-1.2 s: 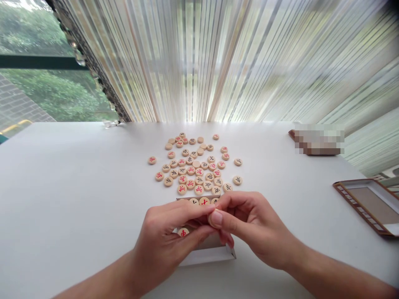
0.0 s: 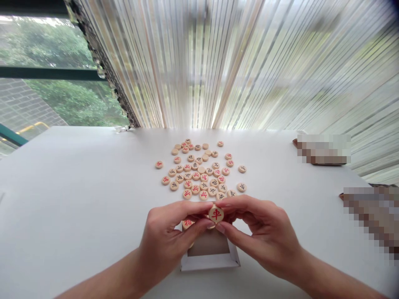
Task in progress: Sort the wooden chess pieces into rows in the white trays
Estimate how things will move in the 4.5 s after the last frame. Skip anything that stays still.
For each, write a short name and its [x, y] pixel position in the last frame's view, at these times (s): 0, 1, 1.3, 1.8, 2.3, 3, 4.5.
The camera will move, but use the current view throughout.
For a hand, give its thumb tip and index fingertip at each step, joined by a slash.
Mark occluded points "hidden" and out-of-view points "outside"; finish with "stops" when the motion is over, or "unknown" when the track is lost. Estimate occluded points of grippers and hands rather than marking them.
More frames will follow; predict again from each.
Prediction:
wooden chess piece with red 車 character: [216, 214] [217, 216] [216, 220] [221, 224] [222, 226] [226, 231] [220, 225]
left hand: [209, 220]/[217, 207] [214, 223]/[216, 216] [215, 230]/[219, 208] [218, 232]/[224, 216] [223, 237]/[227, 221] [227, 242]/[225, 229] [208, 225]/[223, 226]
right hand: [217, 225]/[213, 208] [215, 226]/[209, 220] [215, 231]/[213, 232] [207, 245]/[220, 234] [217, 226]/[225, 238] [208, 251]/[232, 244] [218, 235]/[214, 224]

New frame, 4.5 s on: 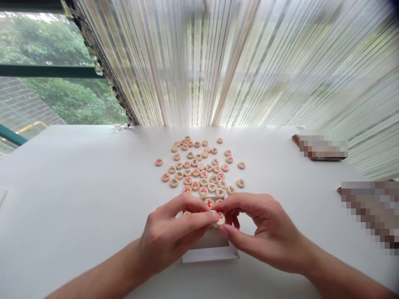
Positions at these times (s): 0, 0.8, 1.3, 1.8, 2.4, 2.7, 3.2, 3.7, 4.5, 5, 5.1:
wooden chess piece with red 車 character: [219, 219] [219, 220] [194, 237] [188, 237] stops
left hand: [207, 220]/[222, 220] [194, 209]/[210, 206] [189, 191]/[199, 189] [190, 193]/[200, 190] [189, 193]/[200, 189] [188, 192]/[199, 189] [185, 187]/[193, 185] [163, 165]/[170, 160] [169, 167]/[173, 165] stops
right hand: [217, 229]/[213, 218] [218, 227]/[217, 222] [198, 242]/[194, 243] [191, 238]/[185, 237] [190, 238]/[189, 240] [189, 239]/[189, 239] [199, 236]/[196, 232] [235, 173]/[236, 177] [235, 169]/[236, 175] stops

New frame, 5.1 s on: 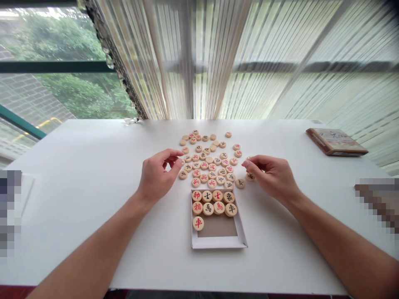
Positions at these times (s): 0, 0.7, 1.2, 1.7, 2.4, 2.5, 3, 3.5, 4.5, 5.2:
wooden chess piece with black 炮 character: [217, 161] [217, 161] [217, 161] [217, 160] [206, 164] [204, 168] [202, 171] [203, 172] [206, 174] [203, 173]
left hand: [180, 160]/[183, 156] [187, 167]/[192, 165] [185, 164]/[190, 163] [189, 168]/[194, 168] [204, 174]/[201, 167] [206, 174]/[203, 170] [202, 173]/[205, 169] [205, 175]/[208, 168] [208, 181]/[211, 168] [208, 182]/[208, 166]
right hand: [243, 162]/[245, 170] [240, 164]/[241, 171] [228, 153]/[225, 153] [217, 163]/[211, 158] [207, 167]/[204, 163] [204, 170]/[202, 166] [201, 177]/[202, 171] [199, 179]/[202, 176] [199, 186]/[201, 176] [202, 178]/[195, 173]

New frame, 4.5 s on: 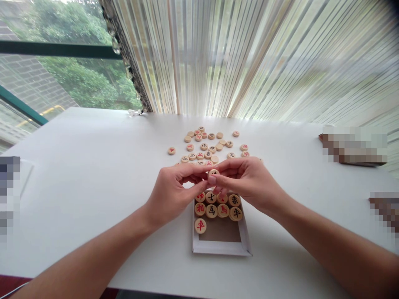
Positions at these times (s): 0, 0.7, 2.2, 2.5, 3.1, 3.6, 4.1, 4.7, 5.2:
left hand: [214, 183]/[218, 169] [215, 184]/[217, 167] [212, 181]/[212, 170] [213, 179]/[211, 165] [219, 185]/[216, 169] [217, 188]/[218, 170] [218, 192]/[224, 177] [214, 189]/[218, 177] [217, 189]/[216, 173]
right hand: [206, 188]/[207, 176] [210, 179]/[201, 173] [209, 186]/[202, 174] [212, 183]/[204, 166] [211, 182]/[204, 176] [208, 181]/[214, 192] [207, 184]/[218, 196] [206, 193]/[215, 194] [209, 186]/[215, 195]

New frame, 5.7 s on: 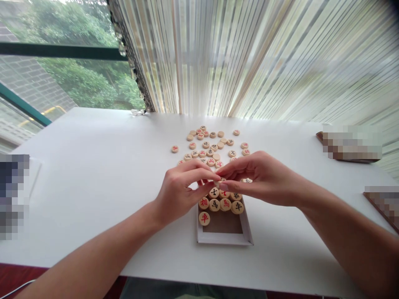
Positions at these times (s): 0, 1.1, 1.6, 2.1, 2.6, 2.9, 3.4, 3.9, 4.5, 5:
wooden chess piece with black 炮 character: [221, 179] [220, 226] [217, 221] [216, 220] stops
wooden chess piece with black 炮 character: hidden [229, 172] [229, 172] [229, 172] [229, 172] [229, 172] [230, 171] [229, 163] [218, 174] [217, 173]
left hand: [215, 183]/[221, 184] [202, 173]/[215, 173] [203, 172]/[215, 173] [201, 170]/[214, 170] [191, 157]/[196, 152] [193, 159]/[197, 155] [198, 161]/[203, 159] [209, 170]/[211, 166] [222, 178]/[221, 174] [217, 173]/[221, 174]
right hand: [218, 191]/[211, 188] [229, 226]/[226, 234] [227, 226]/[227, 237] [227, 224]/[226, 234] [257, 147]/[259, 153] [237, 166]/[234, 167] [232, 173]/[229, 174] [224, 166]/[225, 164] [219, 183]/[217, 172] [219, 176]/[219, 170]

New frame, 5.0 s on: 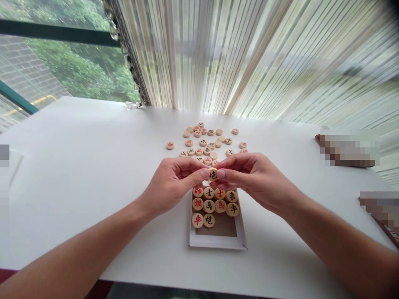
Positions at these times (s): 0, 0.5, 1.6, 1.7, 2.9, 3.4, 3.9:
wooden chess piece with black 炮 character: [213, 174] [213, 175] [213, 170] [213, 171] [214, 174] [218, 180] [216, 180]
left hand: [212, 173]/[217, 174] [220, 180]/[219, 174] [216, 179]/[216, 162] [216, 180]/[217, 162] [216, 183]/[217, 167] [216, 188]/[223, 176] [219, 193]/[222, 179]
right hand: [215, 177]/[215, 170] [212, 185]/[215, 174] [215, 174]/[210, 161] [214, 181]/[209, 162] [214, 191]/[209, 172] [209, 195]/[217, 184] [210, 192]/[216, 188]

